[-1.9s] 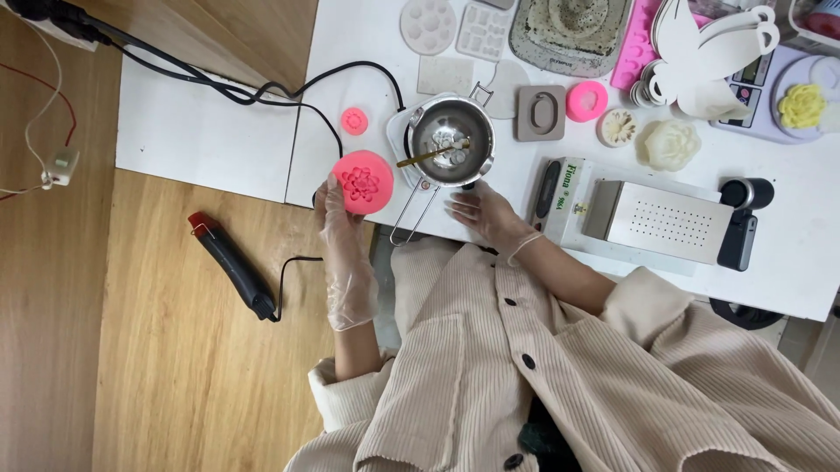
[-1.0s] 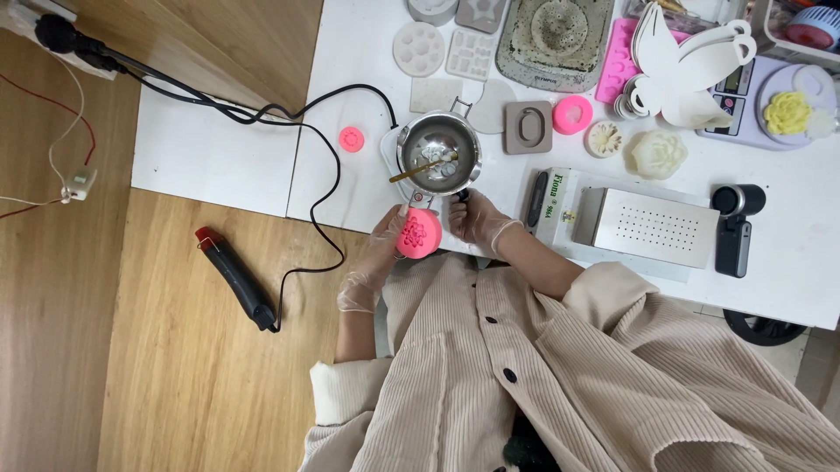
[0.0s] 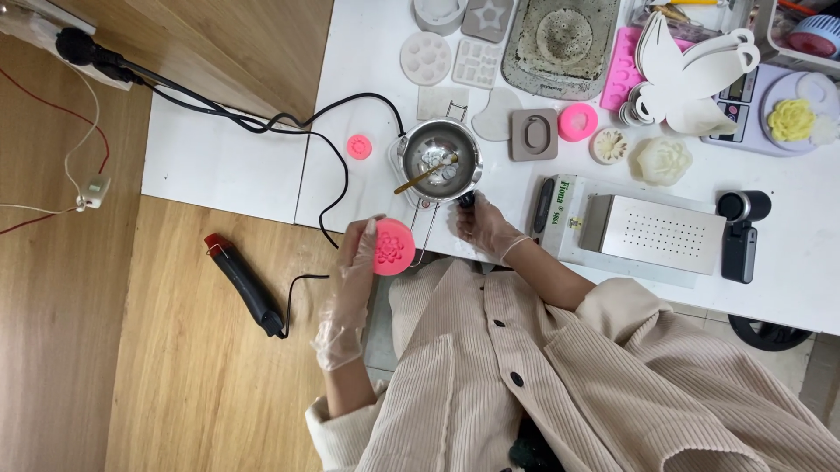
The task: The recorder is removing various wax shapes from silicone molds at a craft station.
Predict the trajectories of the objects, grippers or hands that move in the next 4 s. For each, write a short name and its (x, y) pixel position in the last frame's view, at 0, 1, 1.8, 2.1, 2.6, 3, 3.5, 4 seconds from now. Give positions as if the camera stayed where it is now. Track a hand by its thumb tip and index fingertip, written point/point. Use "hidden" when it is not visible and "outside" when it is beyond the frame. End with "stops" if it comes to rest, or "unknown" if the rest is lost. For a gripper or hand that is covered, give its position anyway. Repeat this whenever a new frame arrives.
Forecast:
round pink flower silicone mold: (390, 246) (583, 180) (647, 186) (598, 180) (491, 125) (451, 125) (451, 146) (580, 97)
left hand: (376, 224)/(389, 219) (537, 162)/(552, 160) (612, 163)/(600, 173) (571, 150)/(561, 174) (490, 107)/(471, 115) (435, 111)/(427, 120) (427, 122)/(433, 145) (474, 139)/(461, 117)
right hand: (479, 190)/(460, 209) (607, 190)/(617, 165) (651, 191)/(659, 161) (604, 184)/(602, 162) (512, 138)/(502, 124) (458, 132)/(467, 100) (464, 132)/(457, 137) (594, 88)/(590, 96)

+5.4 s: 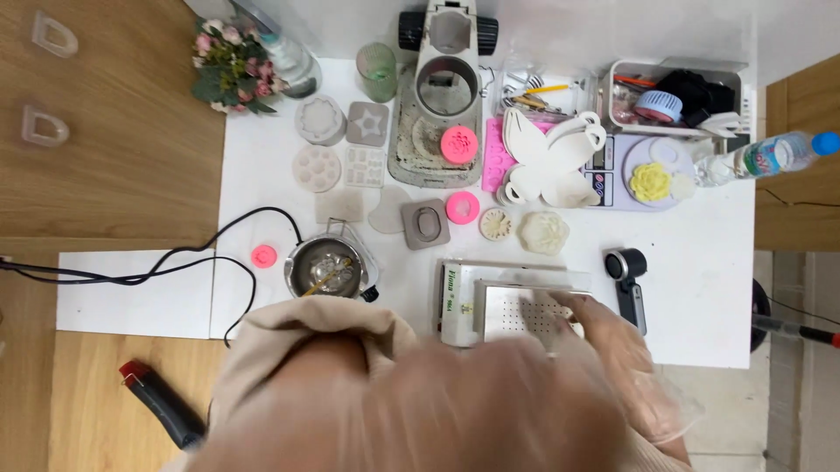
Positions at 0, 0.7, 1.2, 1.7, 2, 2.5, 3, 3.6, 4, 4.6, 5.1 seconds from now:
gray square star silicone mold: (367, 123) (367, 123) (361, 108) (418, 155) (507, 245) (574, 306) (579, 335) (569, 346) (575, 300) (575, 325) (548, 287)
white wax star: (367, 123) (367, 123) (385, 135) (419, 158) (511, 251) (577, 307) (578, 333) (565, 344) (575, 302) (576, 320) (548, 286)
right hand: (563, 321)/(557, 292) (566, 322)/(574, 303) (563, 307)/(571, 290) (540, 253)/(540, 222) (562, 255)/(551, 257) (635, 304)/(589, 262) (638, 304)/(606, 306) (598, 312)/(584, 330) (626, 294)/(584, 275) (634, 304)/(596, 302) (615, 287)/(577, 267)

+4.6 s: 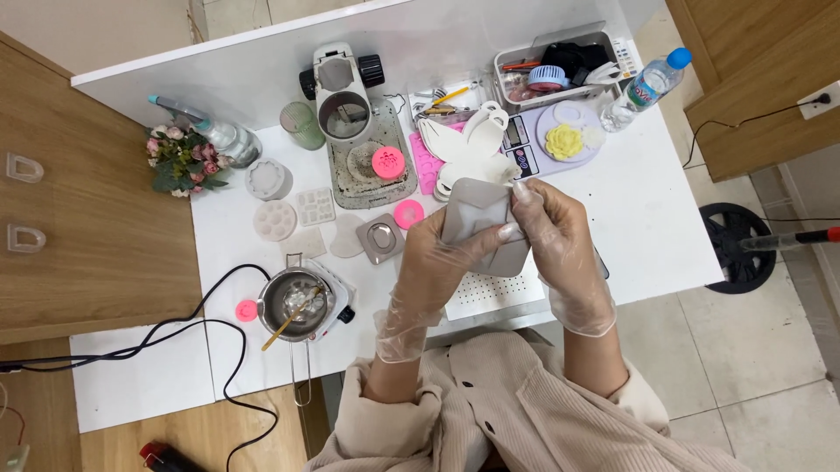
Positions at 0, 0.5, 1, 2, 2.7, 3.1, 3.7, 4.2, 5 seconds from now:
gray square star silicone mold: (483, 228) (449, 204) (457, 238) (505, 245) (513, 251) (484, 301) (504, 353) (507, 347) (508, 366)
white wax star: (480, 223) (448, 203) (457, 234) (507, 241) (513, 247) (487, 300) (507, 355) (509, 355) (522, 377)
left hand: (503, 234)/(495, 211) (465, 208)/(457, 182) (474, 241)/(467, 211) (527, 240)/(507, 220) (528, 246)/(507, 230) (458, 308)/(481, 289) (462, 345)/(478, 337) (464, 340)/(485, 311) (481, 362)/(494, 335)
right hand: (519, 193)/(503, 210) (500, 186)/(475, 187) (489, 195)/(465, 209) (523, 195)/(499, 211) (525, 202)/(494, 211) (513, 266)/(497, 277) (543, 332)/(529, 341) (548, 340)/(535, 346) (543, 398)/(518, 302)

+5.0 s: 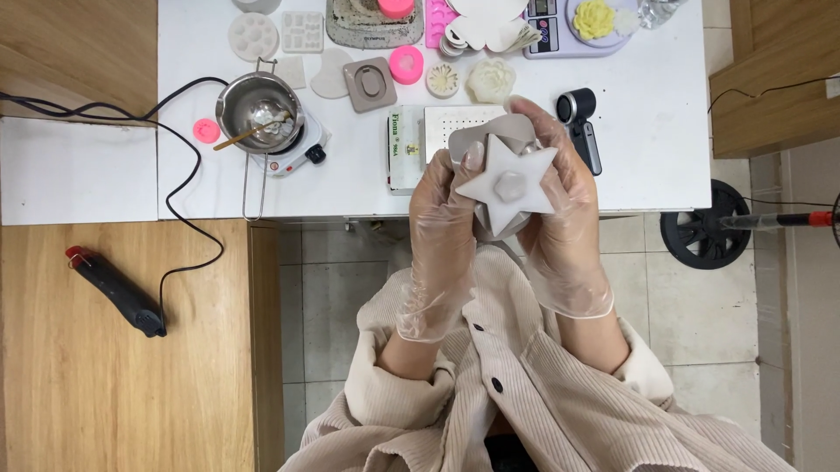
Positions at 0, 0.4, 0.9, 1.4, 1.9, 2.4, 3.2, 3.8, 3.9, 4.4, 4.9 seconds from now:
gray square star silicone mold: (496, 170) (496, 175) (494, 161) (493, 158) (492, 157) (488, 155) (467, 159) (461, 165) (454, 162) (389, 51) (346, 19)
white wax star: (509, 185) (510, 189) (508, 176) (506, 171) (502, 167) (497, 161) (476, 158) (521, 129) (533, 118) (574, 101) (594, 102)
left hand: (470, 156)/(488, 145) (475, 157)/(484, 147) (473, 151)/(477, 134) (475, 149)/(476, 130) (472, 149)/(474, 133) (468, 146)/(470, 131) (448, 147)/(446, 130) (441, 146)/(450, 142) (433, 148)/(440, 142) (373, 55)/(372, 50) (333, 21)/(330, 18)
right hand: (537, 164)/(524, 100) (535, 162)/(519, 107) (550, 147)/(516, 97) (540, 140)/(512, 97) (524, 143)/(502, 102) (504, 143)/(500, 105) (495, 148)/(515, 93) (524, 149)/(522, 139) (540, 137)/(533, 133) (575, 113)/(568, 110) (599, 104)/(592, 107)

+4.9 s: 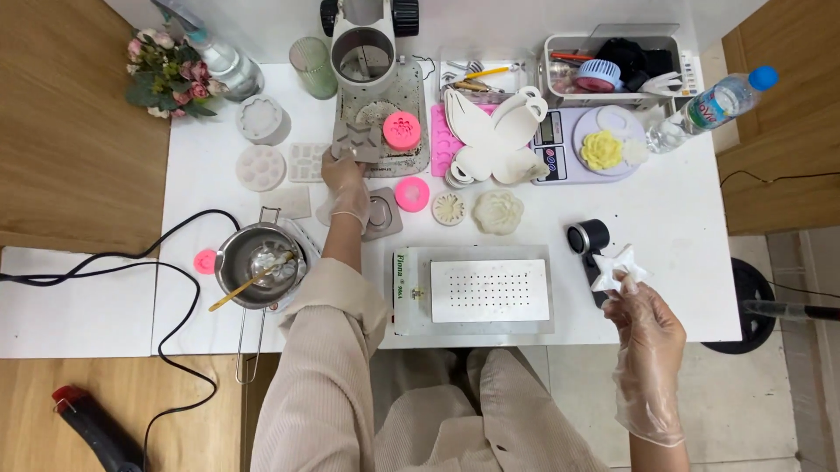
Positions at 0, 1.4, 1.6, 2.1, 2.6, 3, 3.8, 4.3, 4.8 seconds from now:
white wax star: (618, 271) (629, 126) (629, 126) (630, 133) (625, 116) stops
round white silicone mold: (261, 119) (261, 119) (261, 119) (261, 119) (261, 119) (261, 119) (261, 119) (270, 130) (226, 86)
left hand: (343, 146)/(340, 141) (470, 254)/(450, 214) (464, 255)/(445, 216) (460, 266)/(441, 224) (420, 311)/(412, 289) (405, 332)/(399, 315) (281, 120)/(213, 103) (295, 131)/(227, 125) (261, 72)/(222, 117)
right hand: (625, 283)/(616, 280) (645, 127)/(643, 132) (646, 128)/(643, 134) (665, 124)/(654, 127) (646, 200)/(630, 196) (643, 307)/(621, 299) (649, 262)/(632, 262) (656, 285)/(639, 282) (630, 265)/(611, 267)

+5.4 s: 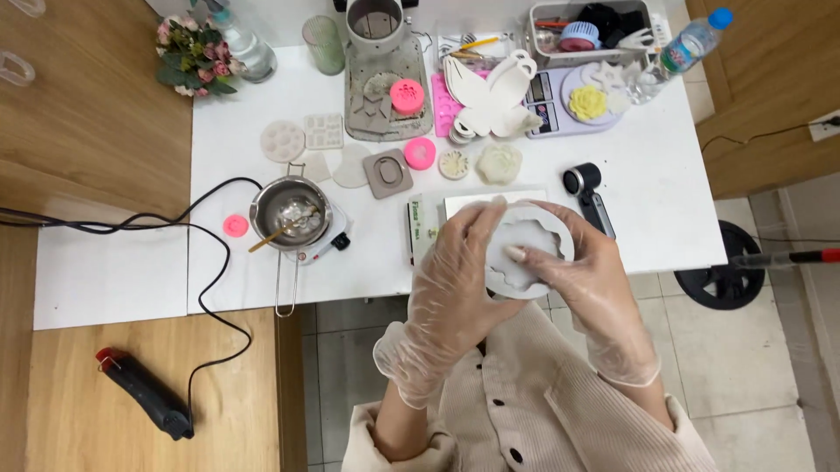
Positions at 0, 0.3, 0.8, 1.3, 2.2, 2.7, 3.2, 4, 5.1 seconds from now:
round white silicone mold: (528, 249) (520, 265) (532, 287) (524, 293) (508, 298) (510, 296) (501, 276) (508, 305) (467, 281)
left hand: (534, 308)/(490, 200) (511, 279)/(449, 220) (531, 306)/(490, 242) (499, 280)/(491, 261) (459, 258)/(465, 245) (508, 278)/(488, 253) (449, 271)/(465, 246) (501, 283)/(493, 265) (415, 256)/(439, 248)
right hand: (517, 252)/(526, 206) (519, 267)/(528, 220) (537, 269)/(538, 232) (549, 266)/(534, 237) (561, 260)/(529, 256) (534, 262)/(520, 256) (558, 247)/(533, 276) (520, 265)/(513, 257) (509, 252)/(487, 266)

